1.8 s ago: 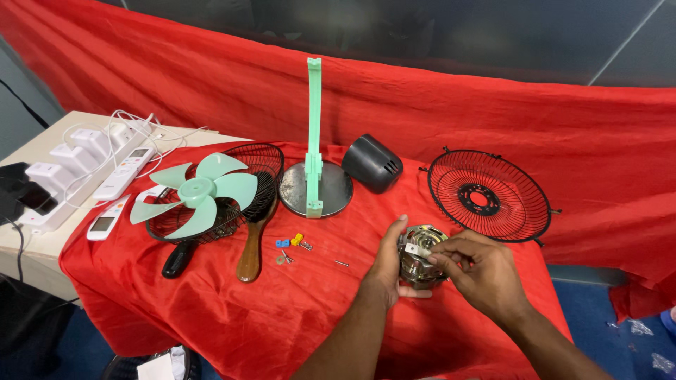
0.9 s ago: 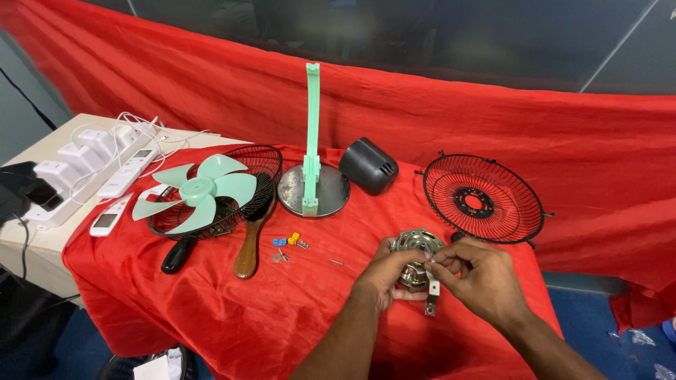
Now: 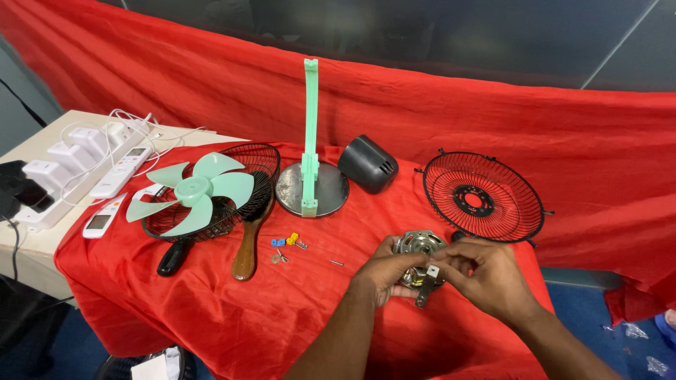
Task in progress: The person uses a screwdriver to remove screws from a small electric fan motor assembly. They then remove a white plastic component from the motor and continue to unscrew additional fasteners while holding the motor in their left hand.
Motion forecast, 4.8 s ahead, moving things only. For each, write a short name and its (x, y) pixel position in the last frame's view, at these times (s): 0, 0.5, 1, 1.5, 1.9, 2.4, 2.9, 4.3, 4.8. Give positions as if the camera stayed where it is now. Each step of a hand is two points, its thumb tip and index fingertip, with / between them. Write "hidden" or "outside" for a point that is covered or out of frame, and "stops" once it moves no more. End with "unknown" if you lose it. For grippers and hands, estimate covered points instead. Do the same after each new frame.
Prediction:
metal link bracket with white end: (427, 285) (422, 281) (423, 278) (417, 270) stops
right hand: (435, 267)/(436, 256) (430, 266)/(431, 261) (427, 259)/(436, 265) (429, 261)/(429, 252) (428, 256)/(435, 261) (432, 263)/(426, 250) (437, 266)/(428, 256) (428, 256)/(431, 251) (432, 260)/(423, 248)

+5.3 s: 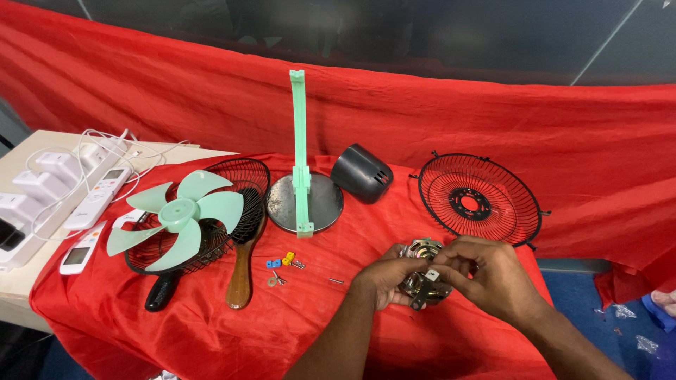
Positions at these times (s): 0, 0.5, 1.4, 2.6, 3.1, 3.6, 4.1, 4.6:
left hand: (429, 260)/(419, 252) (431, 265)/(423, 253) (430, 260)/(420, 252) (431, 258)/(432, 256) (430, 260)/(422, 252) stops

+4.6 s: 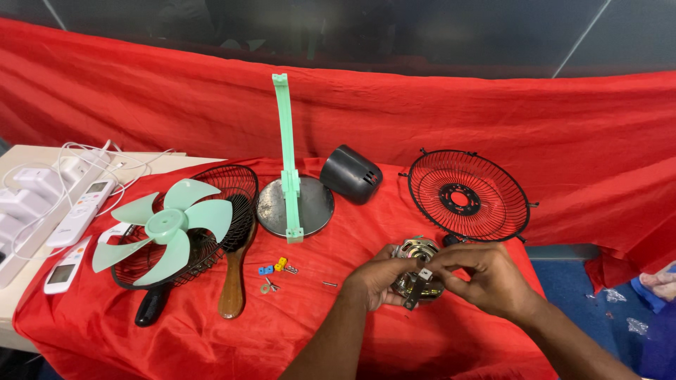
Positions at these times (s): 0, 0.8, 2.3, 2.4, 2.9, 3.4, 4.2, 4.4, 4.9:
left hand: (423, 262)/(412, 254) (428, 261)/(417, 255) (425, 262)/(417, 252) (425, 261)/(418, 252) (428, 258)/(430, 256) (427, 260)/(425, 256) stops
right hand: (438, 272)/(427, 264) (432, 271)/(439, 262) (439, 274)/(433, 266) (437, 274)/(430, 265) (434, 274)/(427, 253) (433, 269)/(448, 271) (437, 272)/(432, 268) (434, 273)/(429, 260) (432, 270)/(438, 263)

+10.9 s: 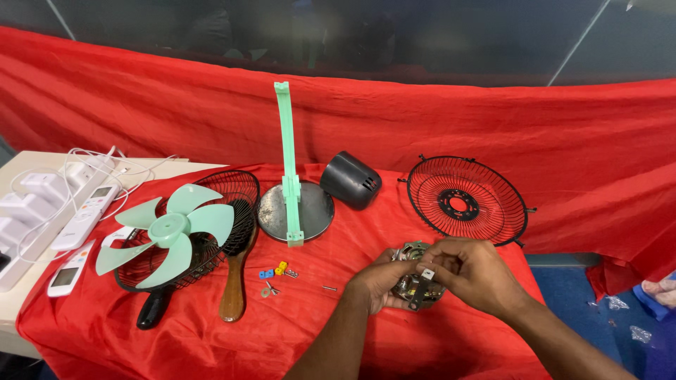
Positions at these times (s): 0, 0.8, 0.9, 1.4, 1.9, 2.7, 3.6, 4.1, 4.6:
right hand: (424, 268)/(426, 265) (436, 269)/(427, 264) (433, 268)/(427, 264) (433, 275)/(423, 261) (426, 268)/(448, 271) (427, 271)/(423, 252) (428, 266)/(423, 247) (436, 270)/(425, 257) (433, 270)/(430, 259)

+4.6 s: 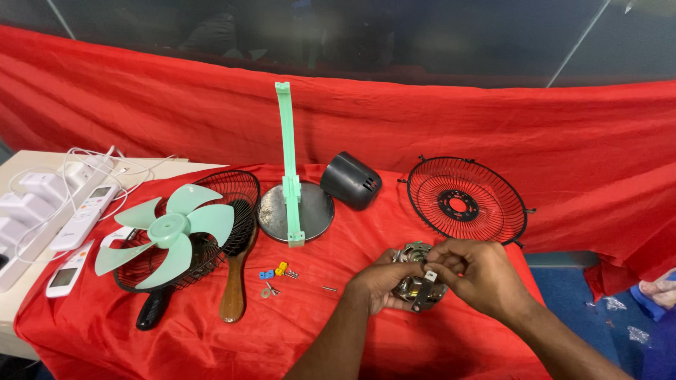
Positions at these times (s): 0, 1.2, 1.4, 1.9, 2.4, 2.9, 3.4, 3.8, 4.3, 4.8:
metal fan motor: (418, 274) (415, 271) (413, 269) (389, 254) (369, 247) (366, 252) (380, 260) (388, 259) (396, 254) (387, 241)
metal link bracket with white end: (425, 289) (421, 284) (417, 289) (439, 227) (453, 212) (464, 216) stops
left hand: (431, 267)/(426, 260) (425, 254)/(423, 258) (429, 256)/(430, 269) (380, 229)/(394, 242) (347, 228)/(364, 230) (345, 233)/(363, 233) (366, 234)/(381, 245) (375, 232)/(391, 243) (386, 225)/(400, 240) (372, 223)/(377, 246)
right hand: (433, 269)/(431, 259) (439, 266)/(433, 275) (430, 272)/(425, 282) (457, 218)/(450, 225) (457, 201)/(454, 205) (430, 268)/(426, 267) (430, 275)/(430, 272) (433, 277)/(431, 277) (431, 277)/(436, 274) (434, 281)/(438, 275)

